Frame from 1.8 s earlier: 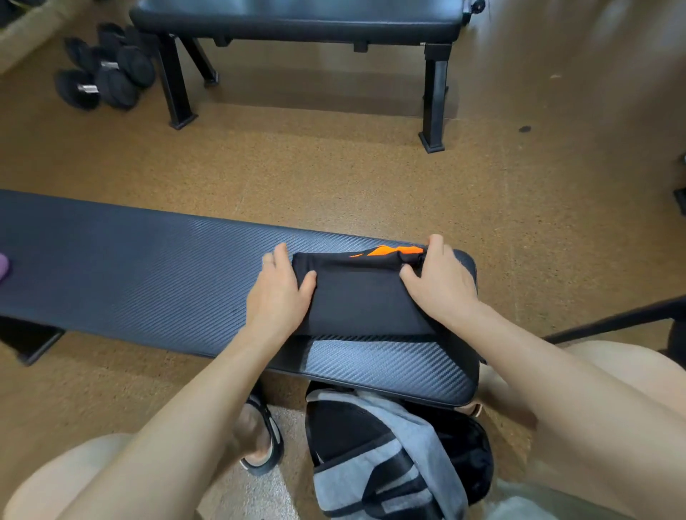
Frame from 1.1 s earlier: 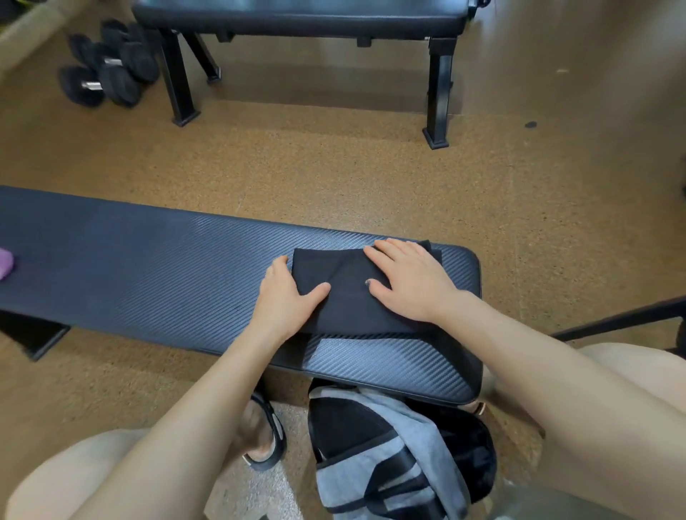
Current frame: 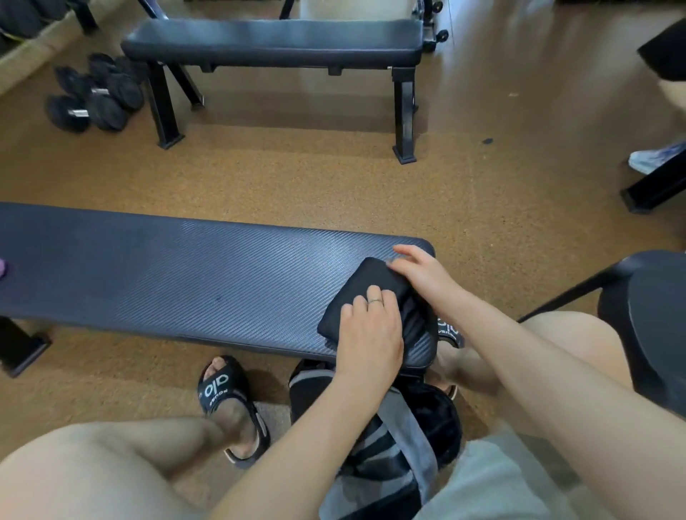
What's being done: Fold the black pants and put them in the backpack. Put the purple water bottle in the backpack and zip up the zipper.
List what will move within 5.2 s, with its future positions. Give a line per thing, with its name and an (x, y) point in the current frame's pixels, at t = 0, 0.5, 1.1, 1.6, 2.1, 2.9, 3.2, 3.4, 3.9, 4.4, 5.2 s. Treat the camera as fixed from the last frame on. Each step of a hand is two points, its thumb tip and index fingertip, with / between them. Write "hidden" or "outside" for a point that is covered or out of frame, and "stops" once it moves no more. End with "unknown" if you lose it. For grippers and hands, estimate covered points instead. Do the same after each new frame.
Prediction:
black pants with orange print: (370, 300) (375, 322) (408, 353) (482, 361) (431, 383) (338, 412) hidden hidden hidden hidden hidden
gray and black backpack: (381, 440) (381, 440) (381, 440) (370, 457) (340, 482) (341, 485) (340, 476) (330, 474) (364, 479) (360, 462) hidden
left hand: (390, 328)/(387, 309) (362, 302)/(333, 312) (392, 348)/(398, 313) (380, 451)/(390, 403) (311, 474)/(329, 457) (295, 461)/(303, 456) (299, 435)/(310, 428) (304, 420)/(305, 415) (324, 456)/(313, 448) (317, 384)/(308, 355) outside
right hand: (387, 261)/(388, 251) (369, 301)/(375, 280) (415, 347)/(400, 294) (473, 363)/(479, 331) (421, 386)/(446, 362) (353, 428)/(350, 404) (332, 418)/(336, 410) (332, 427)/(341, 425) (362, 413)/(372, 425) (344, 349)/(342, 364) (90, 276)/(94, 268)

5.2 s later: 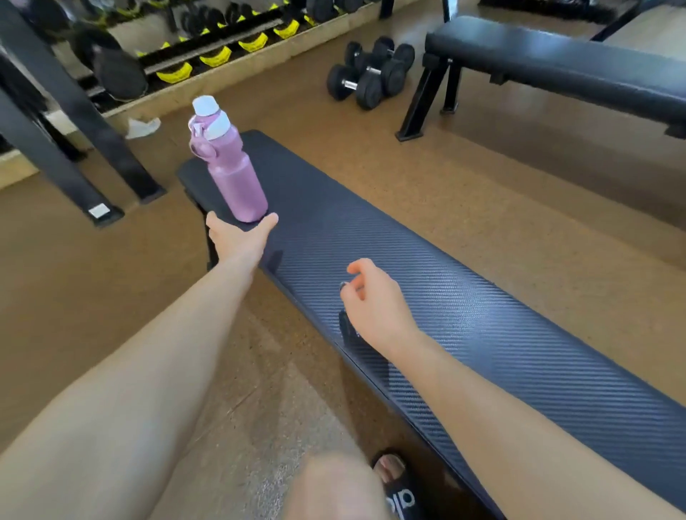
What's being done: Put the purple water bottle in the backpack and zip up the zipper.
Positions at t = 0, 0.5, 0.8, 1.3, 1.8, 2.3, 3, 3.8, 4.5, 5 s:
purple water bottle: (230, 166) (240, 162) (382, 240) outside outside outside outside outside outside outside
left hand: (275, 214)/(213, 215) (284, 180)/(241, 178) (407, 290)/(379, 245) outside/(582, 516) outside outside outside outside outside outside
right hand: (346, 281)/(347, 269) (366, 265)/(370, 248) (374, 292)/(427, 221) outside outside outside outside outside outside outside

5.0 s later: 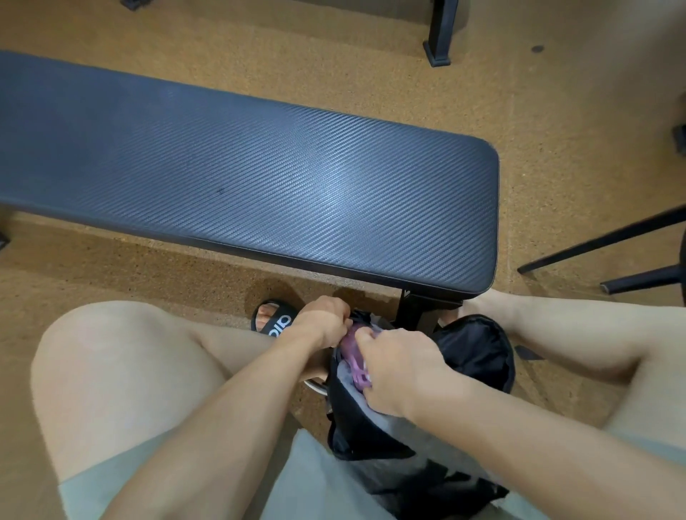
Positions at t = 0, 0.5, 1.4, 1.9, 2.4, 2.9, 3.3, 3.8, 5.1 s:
gray and black backpack: (413, 440) (404, 431) (403, 423) (440, 425) (474, 466) (460, 459) (493, 497) (500, 511) outside
purple water bottle: (353, 352) (354, 341) (351, 342) (392, 366) stops
left hand: (348, 316)/(343, 321) (352, 315)/(347, 324) (346, 317)/(344, 321) (365, 308)/(356, 309) (472, 379)/(444, 386) (440, 336)/(404, 364) (511, 391)/(457, 388) (452, 413)/(450, 395) (476, 302)/(459, 316)
right hand: (358, 370)/(365, 332) (350, 356)/(373, 320) (342, 351)/(363, 313) (417, 316)/(422, 327) (483, 381)/(483, 393) (487, 409)/(477, 416) (501, 438)/(506, 448) (514, 436)/(518, 435) (556, 467)/(590, 484)

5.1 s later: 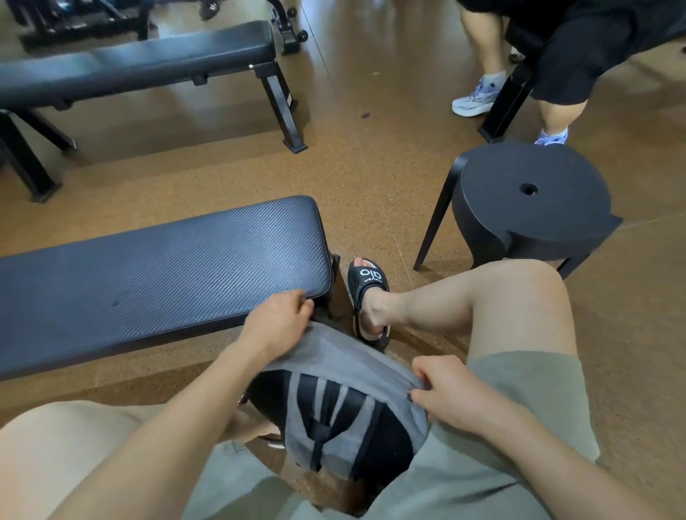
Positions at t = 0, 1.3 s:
gray and black backpack: (338, 402) (303, 423)
left hand: (309, 298)/(303, 313) (277, 355)/(268, 361)
right hand: (413, 390)/(428, 387) (289, 362)/(291, 366)

